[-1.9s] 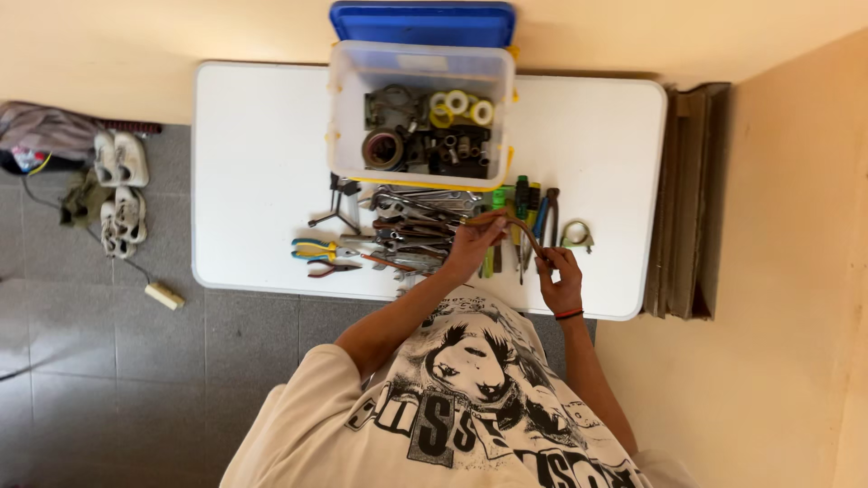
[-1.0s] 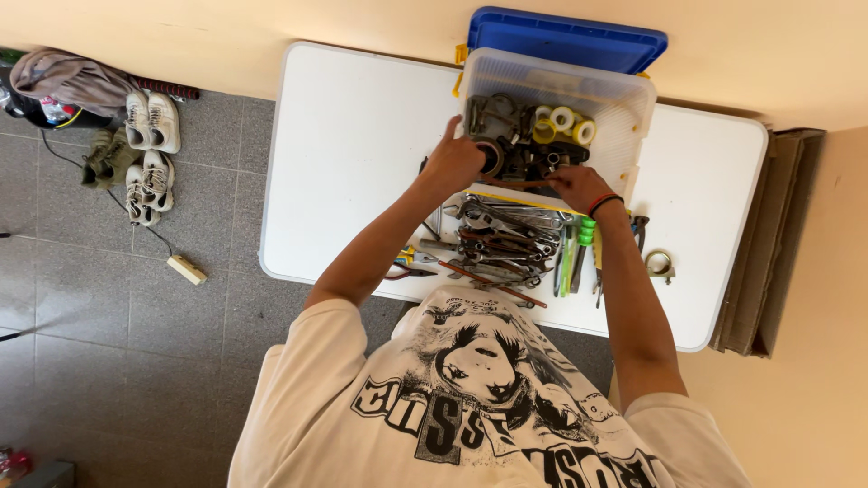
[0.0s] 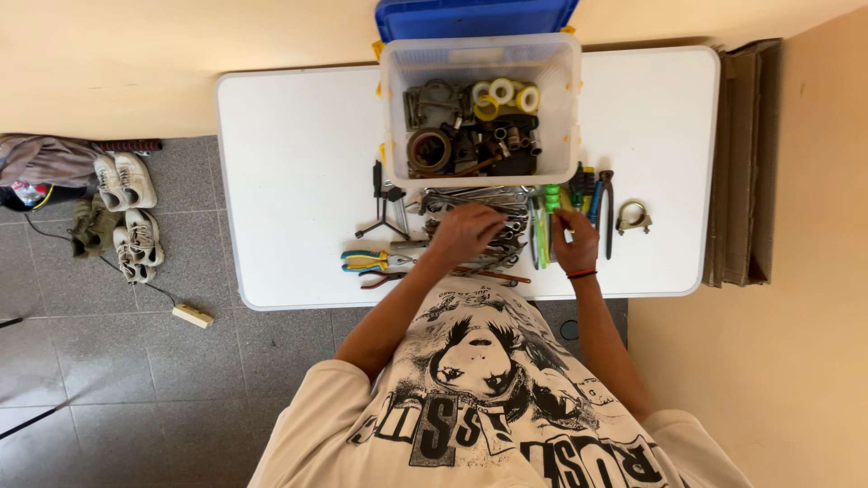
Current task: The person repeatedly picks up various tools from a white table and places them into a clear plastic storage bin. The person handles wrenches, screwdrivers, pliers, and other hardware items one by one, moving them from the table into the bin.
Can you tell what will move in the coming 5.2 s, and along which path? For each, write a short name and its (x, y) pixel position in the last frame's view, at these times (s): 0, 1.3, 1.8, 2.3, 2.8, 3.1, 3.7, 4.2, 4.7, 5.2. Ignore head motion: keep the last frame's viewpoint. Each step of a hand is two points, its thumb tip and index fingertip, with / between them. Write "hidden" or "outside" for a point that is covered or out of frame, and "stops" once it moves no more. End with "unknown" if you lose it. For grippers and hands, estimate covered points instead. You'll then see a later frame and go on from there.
metal U-bolt clamp: (633, 217) (642, 203) (559, 155) (507, 100) (509, 103) (508, 99) hidden hidden hidden hidden
dark steel pincers: (606, 206) (606, 206) (606, 206) (606, 206) (606, 206) (606, 206) (606, 206) (596, 201) (608, 207) (575, 232)
left hand: (505, 224)/(506, 217) (631, 231)/(628, 195) (545, 200)/(538, 150) (500, 130)/(496, 90) (504, 125)/(504, 87) (503, 111)/(495, 79) (529, 221)/(536, 190) (601, 254)/(596, 224) (617, 246)/(592, 211) (560, 222)/(561, 213)
right hand: (555, 218)/(556, 212) (656, 206)/(658, 206) (585, 176)/(581, 156) (527, 105)/(529, 92) (515, 99)/(523, 86) (523, 106)/(524, 88) (591, 183)/(587, 175) (590, 234)/(602, 215) (604, 234)/(608, 221) (595, 252)/(590, 237)

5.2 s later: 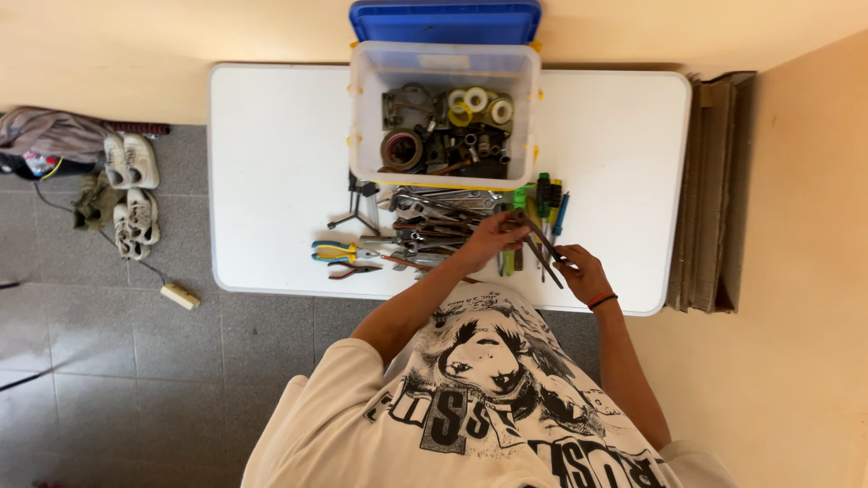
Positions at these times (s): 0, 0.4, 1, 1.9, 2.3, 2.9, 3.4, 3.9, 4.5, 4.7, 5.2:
dark steel pincers: (537, 241) (435, 230) (394, 177) (463, 98) (452, 94) (436, 89) (436, 89) (436, 89) (436, 89) (436, 89) hidden
blue-handled screwdriver: (559, 220) (559, 220) (559, 220) (559, 220) (559, 220) (559, 220) (564, 219) (556, 230) (425, 222) (412, 222) (433, 139)
left hand: (526, 230)/(528, 223) (413, 227)/(416, 223) (373, 186)/(366, 159) (429, 115)/(426, 98) (452, 118)/(452, 95) (551, 216)/(560, 194) (559, 252)/(565, 232) (550, 238)/(545, 211) (403, 221)/(403, 215) (391, 229)/(392, 219) (400, 150)/(395, 143)
right hand: (556, 264)/(554, 249) (481, 241)/(476, 224) (445, 196)/(443, 166) (504, 112)/(506, 99) (493, 108)/(492, 92) (565, 225)/(571, 216) (553, 251)/(566, 235) (561, 254)/(561, 244) (462, 233)/(462, 220) (449, 224)/(446, 213) (478, 141)/(474, 135)

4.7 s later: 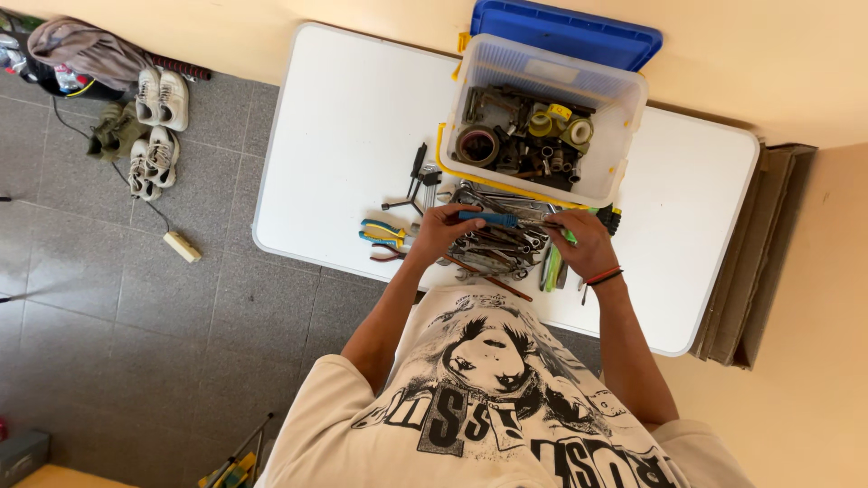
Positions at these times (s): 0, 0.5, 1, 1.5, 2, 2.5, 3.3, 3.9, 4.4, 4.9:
blue-handled screwdriver: (502, 220) (533, 142) (535, 95) (528, 82) stops
green and black screwdriver: (618, 212) (618, 212) (618, 212) (618, 212) (618, 212) (622, 219) (640, 237) (557, 254) (507, 169) (491, 162)
left hand: (481, 223)/(481, 213) (502, 146)/(498, 139) (501, 90)/(501, 90) (577, 148)/(582, 126) (642, 243)/(650, 230) (622, 255)/(622, 225) (635, 251)/(617, 216) (551, 261)/(550, 237) (494, 183)/(496, 157) (478, 152)/(477, 151)
right hand: (548, 230)/(548, 219) (584, 153)/(581, 147) (578, 111)/(586, 98) (617, 151)/(619, 146) (624, 260)/(629, 256) (593, 284)/(610, 276) (638, 304)/(640, 295) (622, 291)/(615, 283) (592, 191)/(592, 187) (551, 184)/(548, 179)

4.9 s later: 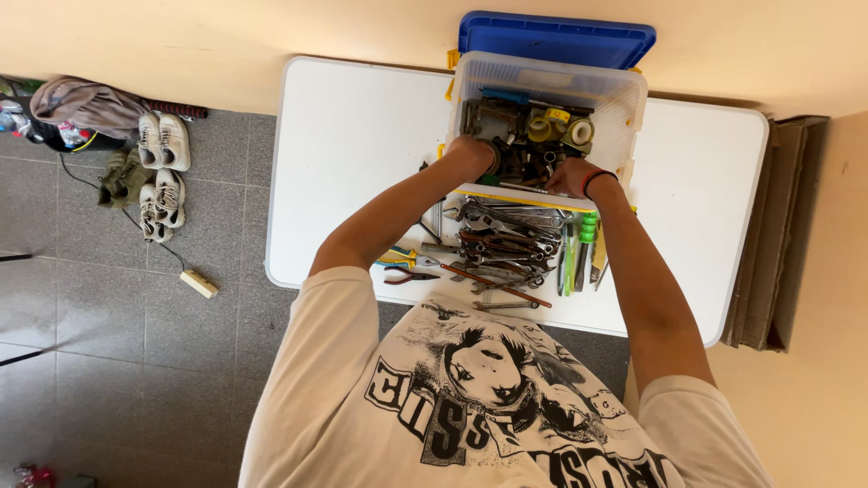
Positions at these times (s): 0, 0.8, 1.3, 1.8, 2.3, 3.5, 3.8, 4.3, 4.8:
yellow and black screwdriver: (631, 222) (631, 222) (631, 222) (628, 222) (632, 235) (519, 162) (592, 123) (566, 168) (558, 194)
left hand: (474, 168)/(474, 167) (481, 168)/(486, 163) (608, 205)/(623, 188) (634, 259)/(636, 223) (642, 255)/(631, 210) (527, 188)/(534, 159) (572, 149)/(583, 106) (553, 189)/(566, 164) (518, 186)/(527, 187)
right hand: (551, 193)/(547, 187) (649, 208)/(654, 196) (625, 253)/(633, 252) (616, 256)/(619, 258) (639, 277)/(636, 270) (530, 198)/(531, 170) (596, 157)/(623, 123) (580, 178)/(580, 174) (578, 181)/(578, 175)

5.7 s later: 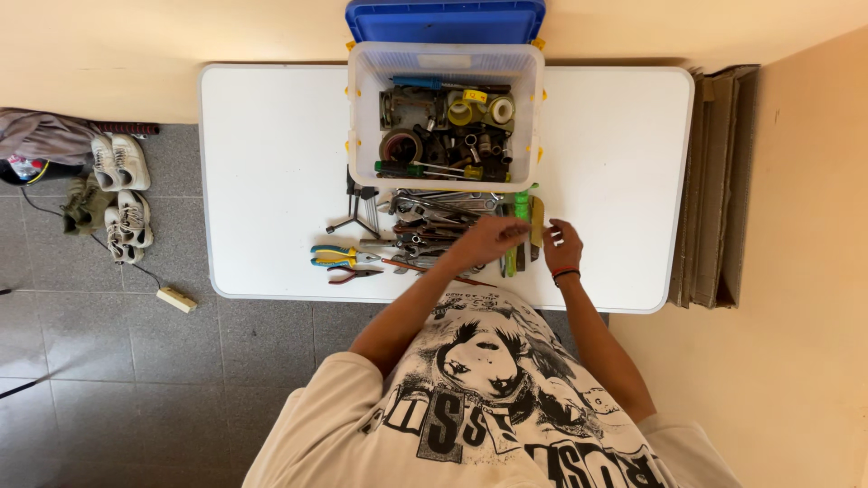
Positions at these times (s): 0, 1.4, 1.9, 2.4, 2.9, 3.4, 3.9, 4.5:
yellow utility knife: (537, 224) (460, 225) (436, 158) (472, 156) stops
chisel with bright green guard handle: (522, 207) (522, 207) (522, 207) (522, 207) (522, 207) (522, 207) (529, 210) (533, 228)
left hand: (524, 238)/(531, 224) (440, 224)/(443, 217) (423, 168)/(424, 145) (450, 173)/(458, 157) (479, 171)/(488, 146) (520, 233)/(527, 209) (537, 229)/(534, 204) (501, 272)/(514, 237)
right hand: (542, 229)/(550, 220) (474, 238)/(471, 215) (463, 164)/(458, 148) (488, 162)/(488, 148) (519, 156)/(522, 150) (523, 227)/(530, 210) (525, 225)/(530, 213) (515, 247)/(524, 240)

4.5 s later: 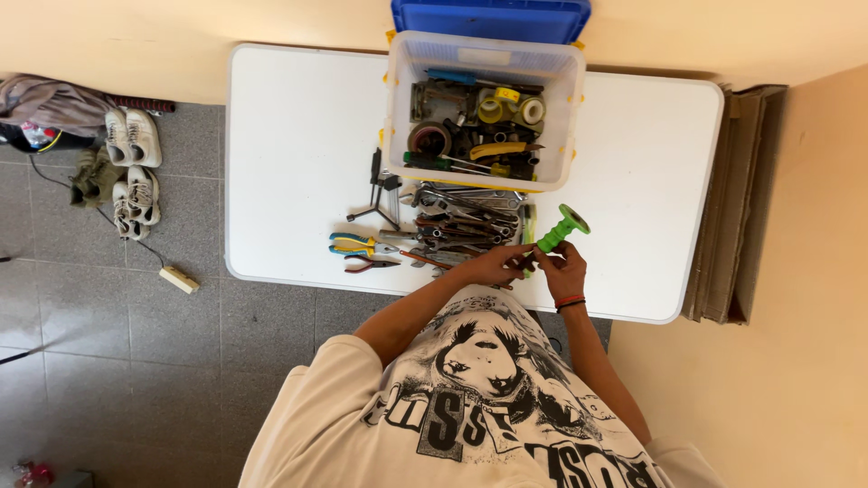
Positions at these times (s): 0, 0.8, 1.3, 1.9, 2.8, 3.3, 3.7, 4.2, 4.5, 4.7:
chisel with bright green guard handle: (556, 235) (487, 177) (514, 117) (522, 125) (527, 114) stops
black Y-shaped socket wrench: (374, 209) (374, 209) hidden hidden hidden (363, 211) (366, 213) (388, 217) (436, 139) (450, 131)
left hand: (522, 275)/(537, 242) (412, 196)/(440, 172) (462, 118)/(475, 107) (472, 122)/(484, 114) (352, 183)/(351, 170) (336, 228)/(334, 215) (332, 223)/(331, 221) (342, 226)/(339, 219) (396, 150)/(397, 143) (410, 132)/(409, 135)
right hand: (539, 251)/(547, 245) (496, 187)/(504, 164) (531, 129)/(542, 96) (538, 120)/(544, 119) (419, 234)/(422, 225) (368, 224)/(372, 223) (366, 224)/(367, 218) (368, 224)/(372, 214) (430, 149)/(436, 140) (445, 134)/(453, 130)

